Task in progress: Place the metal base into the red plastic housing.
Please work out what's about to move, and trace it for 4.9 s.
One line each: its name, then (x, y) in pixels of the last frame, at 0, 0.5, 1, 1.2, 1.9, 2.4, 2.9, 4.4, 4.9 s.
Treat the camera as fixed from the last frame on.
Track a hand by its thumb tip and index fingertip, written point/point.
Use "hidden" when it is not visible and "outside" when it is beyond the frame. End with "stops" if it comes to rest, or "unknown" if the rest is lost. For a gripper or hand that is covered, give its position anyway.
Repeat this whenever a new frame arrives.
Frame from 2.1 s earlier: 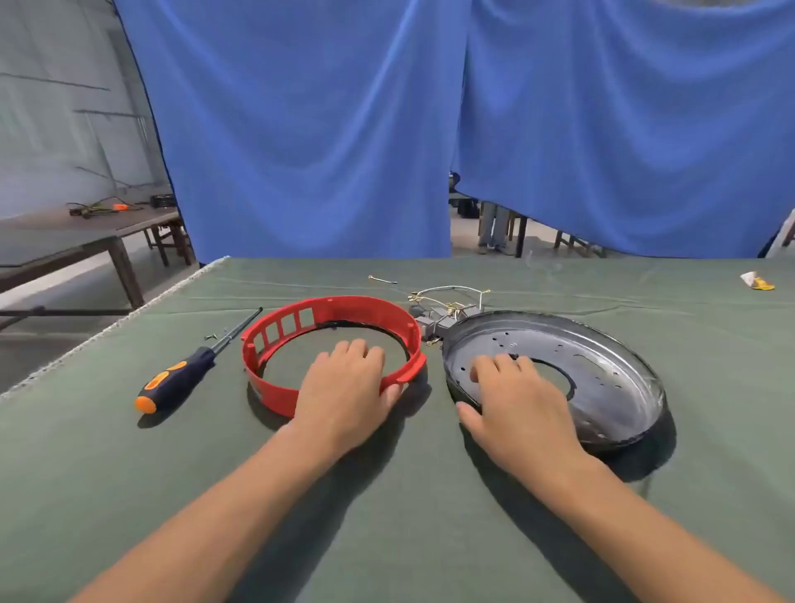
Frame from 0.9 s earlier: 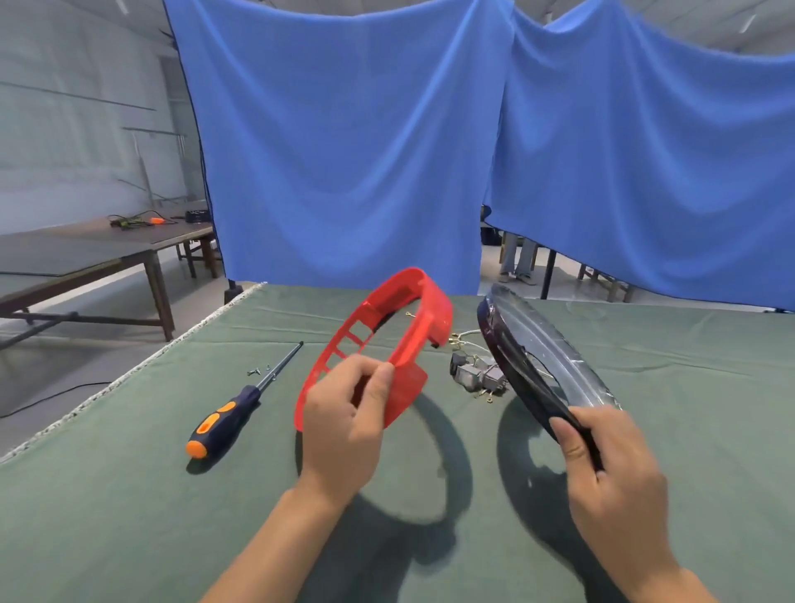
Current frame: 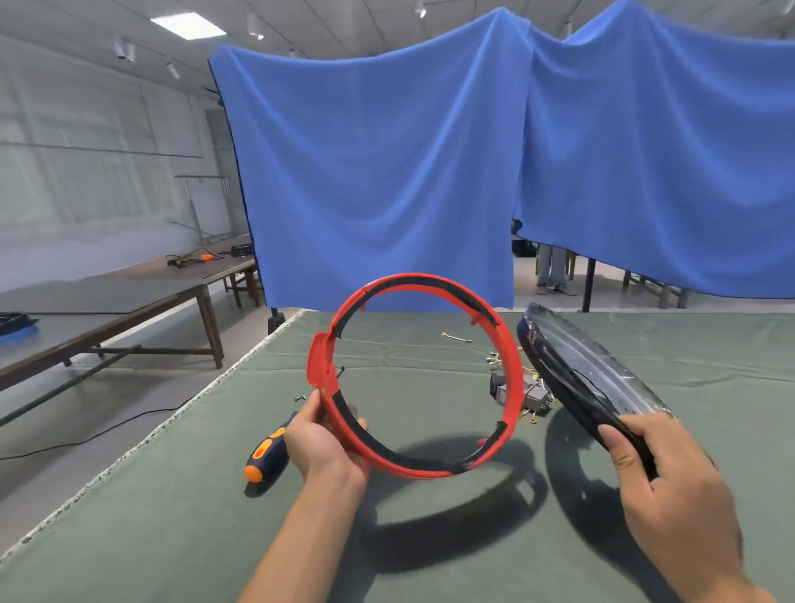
red plastic ring housing: (420, 375) (446, 379) (482, 440) (474, 433) (479, 440) (467, 451) (466, 450) (476, 456) (476, 456)
round perforated metal base: (602, 398) (604, 382) (602, 384) (597, 386) (570, 401) (496, 399) (469, 393) (518, 396) (487, 429)
left hand: (325, 390)/(328, 399) (373, 371)/(390, 398) (525, 488)/(506, 503) (517, 491)/(499, 498) (422, 402)/(424, 421) (387, 382)/(393, 405) (378, 402)/(373, 391) (372, 400)/(380, 389) (366, 391)/(381, 406)
right hand: (611, 427)/(602, 429) (613, 421)/(609, 429) (629, 424)/(620, 436) (630, 423)/(617, 436) (552, 411)/(555, 414) (495, 459)/(499, 468) (514, 431)/(503, 428) (585, 398)/(576, 385) (564, 387)/(558, 386)

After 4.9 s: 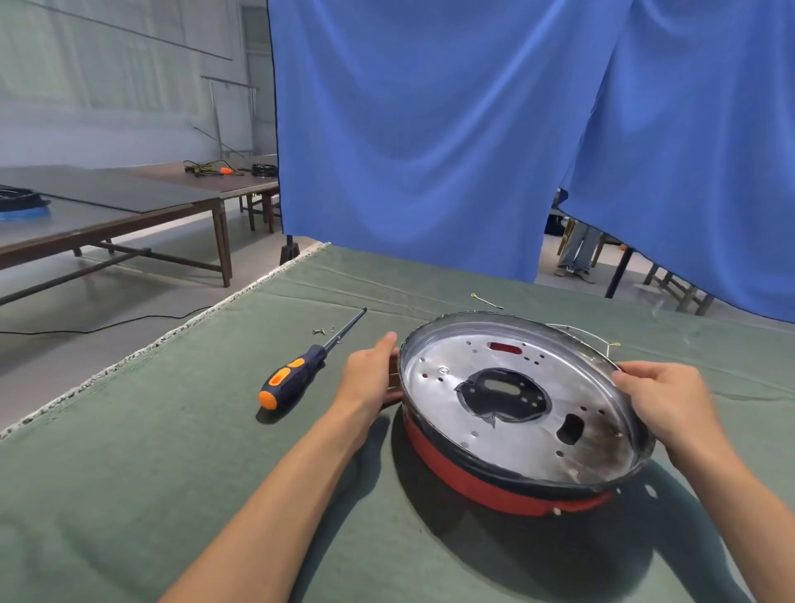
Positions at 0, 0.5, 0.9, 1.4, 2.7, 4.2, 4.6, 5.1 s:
red plastic ring housing: (507, 429) (507, 429) (507, 429) (507, 429) (507, 429) (525, 452) (515, 436) (521, 445)
round perforated metal base: (519, 402) (510, 400) (509, 399) (514, 391) (538, 401) (566, 405) (565, 394) (490, 369)
left hand: (396, 338)/(411, 356) (403, 358)/(403, 364) (402, 362)/(395, 369) (403, 355)/(395, 370) (428, 337)/(445, 360) (410, 392)/(409, 416) (412, 361)/(393, 397) (387, 327)/(406, 352)
right hand: (610, 375)/(602, 372) (602, 373)/(591, 367) (606, 349)/(608, 343) (521, 402)/(511, 407) (500, 404)/(522, 430) (447, 432)/(446, 411) (475, 441)/(479, 473) (502, 428)/(465, 417)

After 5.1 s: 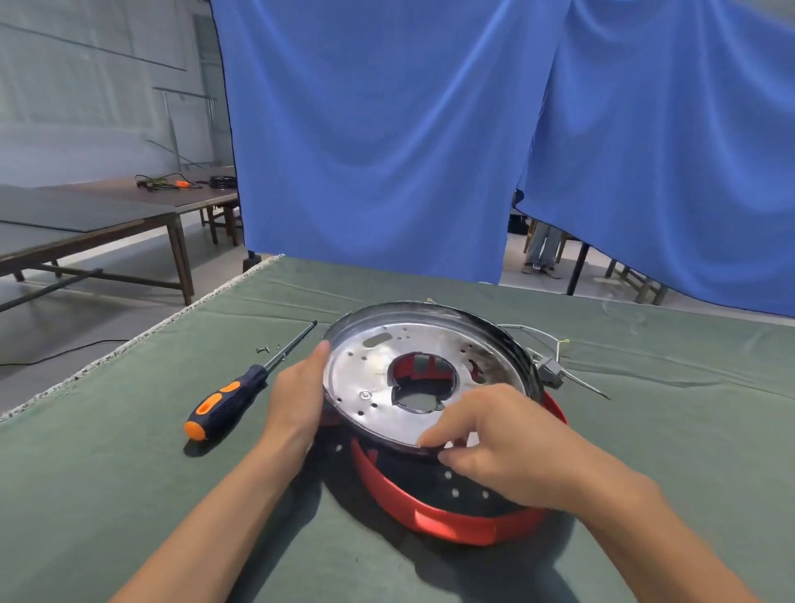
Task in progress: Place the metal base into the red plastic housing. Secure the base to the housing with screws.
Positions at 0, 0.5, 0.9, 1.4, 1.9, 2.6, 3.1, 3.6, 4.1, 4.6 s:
round perforated metal base: (430, 379) (451, 407) (465, 399) (476, 439) (471, 428) (472, 422) (477, 425) (471, 423) stops
left hand: (327, 342)/(347, 367) (342, 351)/(346, 373) (348, 338)/(350, 369) (357, 369)/(363, 369) (363, 374)/(382, 382) (365, 359)/(382, 374) (368, 363)/(362, 404) (273, 348)/(290, 348) (245, 347)/(252, 347) (359, 300)/(365, 304)
right hand: (437, 442)/(400, 434) (518, 382)/(511, 355) (576, 389)/(539, 340) (581, 395)/(540, 352) (564, 387)/(532, 375) (567, 392)/(533, 349) (559, 402)/(542, 361) (505, 365)/(492, 357) (436, 398)/(429, 397) (443, 358)/(437, 362)

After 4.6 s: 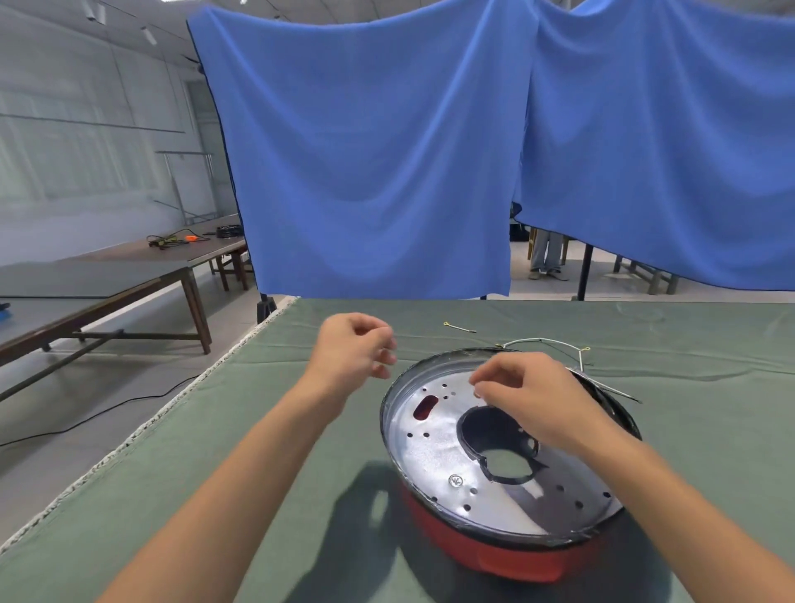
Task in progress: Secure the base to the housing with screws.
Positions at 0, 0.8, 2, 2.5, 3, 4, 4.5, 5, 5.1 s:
red plastic ring housing: (504, 482) (504, 482) (504, 482) (504, 482) (504, 482) (504, 482) (501, 464) (503, 466) (498, 461)
round perforated metal base: (507, 445) (507, 445) (525, 415) (515, 414) (519, 403) (542, 392) (574, 363) (543, 398) (541, 401)
small metal screw: hidden (468, 346) hidden (494, 378) (498, 375) (505, 369) (551, 342) (507, 379) (503, 383)
left hand: (386, 338)/(392, 341) (466, 343)/(471, 351) (406, 345)/(415, 373) (393, 353)/(418, 360) (391, 356)/(424, 344) (386, 370)/(410, 356) (386, 431)/(394, 443) (398, 443)/(392, 466) (392, 430)/(392, 454)
right hand: (473, 384)/(468, 389) (467, 348)/(467, 354) (498, 384)/(501, 380) (506, 385)/(509, 373) (511, 363)/(509, 356) (488, 390)/(497, 374) (544, 349)/(541, 334) (493, 405)/(500, 384) (488, 409)/(496, 388)

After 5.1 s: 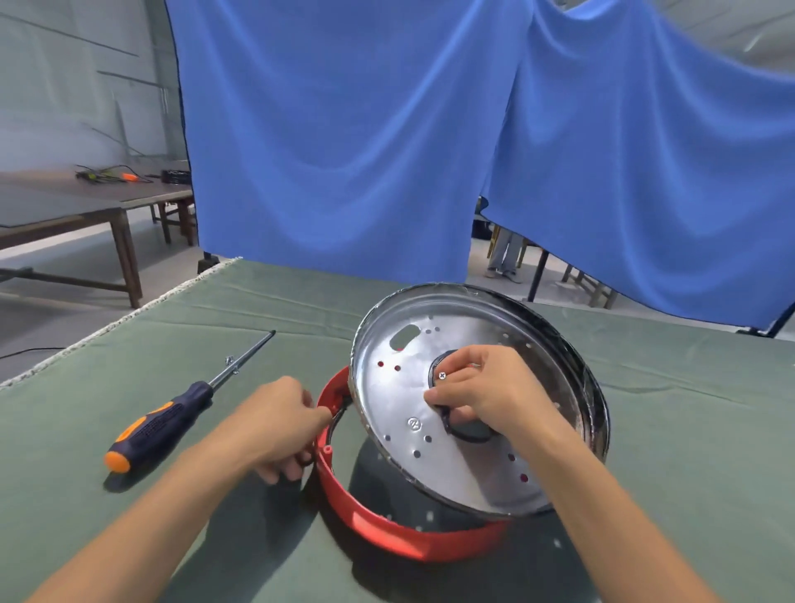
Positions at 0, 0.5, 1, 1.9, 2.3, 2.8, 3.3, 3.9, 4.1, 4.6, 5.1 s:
red plastic ring housing: (425, 458) (422, 434) (426, 434) (433, 447) (435, 450) (445, 441) (443, 455) (438, 461) stops
round perforated metal base: (478, 399) (487, 387) (502, 381) (461, 401) (459, 405) (478, 382) (464, 406) (442, 417) (440, 417) (423, 408) (349, 304)
small metal screw: (442, 375) (454, 362) (460, 359) (421, 384) (421, 385) (440, 359) (427, 374) (462, 363) (473, 359) (508, 341) hidden
left hand: (317, 415)/(312, 440) (329, 372)/(334, 376) (335, 364)/(344, 370) (337, 365)/(347, 366) (335, 371)/(347, 372) (341, 363)/(356, 357) (340, 375)/(358, 361) (345, 377)/(342, 368) (334, 389)/(332, 370) (316, 368)/(316, 366) (288, 375)/(305, 367)
right hand: (423, 402)/(434, 380) (434, 387)/(442, 367) (439, 384)/(450, 362) (404, 409)/(414, 387) (404, 413)/(414, 391) (420, 384)/(431, 364) (403, 389)/(419, 381) (418, 387)/(418, 377) (471, 364)/(472, 359) (490, 348)/(499, 340) (512, 308)/(513, 307)

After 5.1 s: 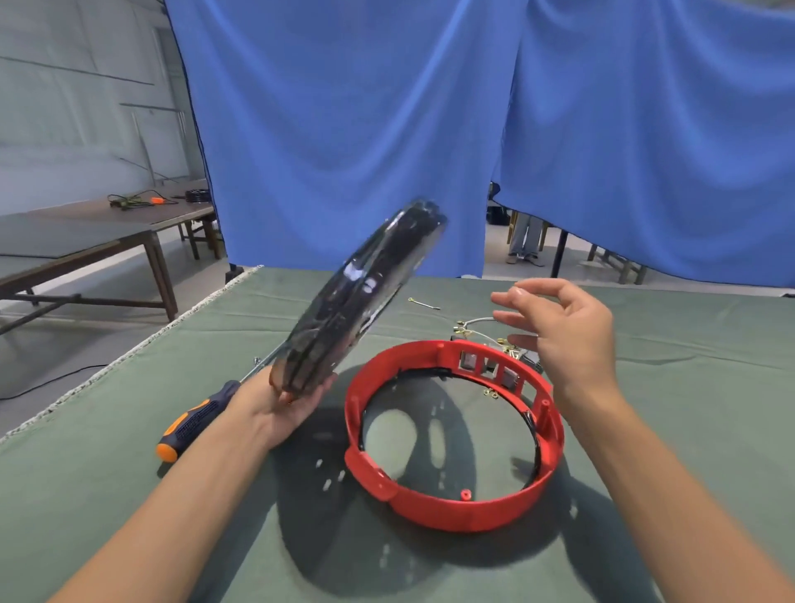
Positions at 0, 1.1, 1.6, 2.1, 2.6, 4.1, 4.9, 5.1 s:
red plastic ring housing: (453, 434) (453, 434) (453, 434) (453, 434) (453, 434) (446, 440) (461, 415) (467, 402)
round perforated metal base: (360, 298) (424, 399) (439, 402) (453, 399) (454, 409) (457, 407) (472, 395) (473, 387)
left hand: (310, 368)/(324, 360) (330, 353)/(325, 347) (344, 338)/(340, 337) (342, 340)/(351, 340) (357, 366)/(368, 349) (370, 392)/(361, 402) (374, 388)/(369, 380) (369, 387)/(380, 360)
right hand: (512, 288)/(513, 288) (530, 329)/(532, 327) (518, 331)/(529, 337) (531, 340)/(539, 338) (544, 347)/(547, 346) (469, 379)/(465, 389) (468, 387)/(467, 406) (467, 378)/(466, 392)

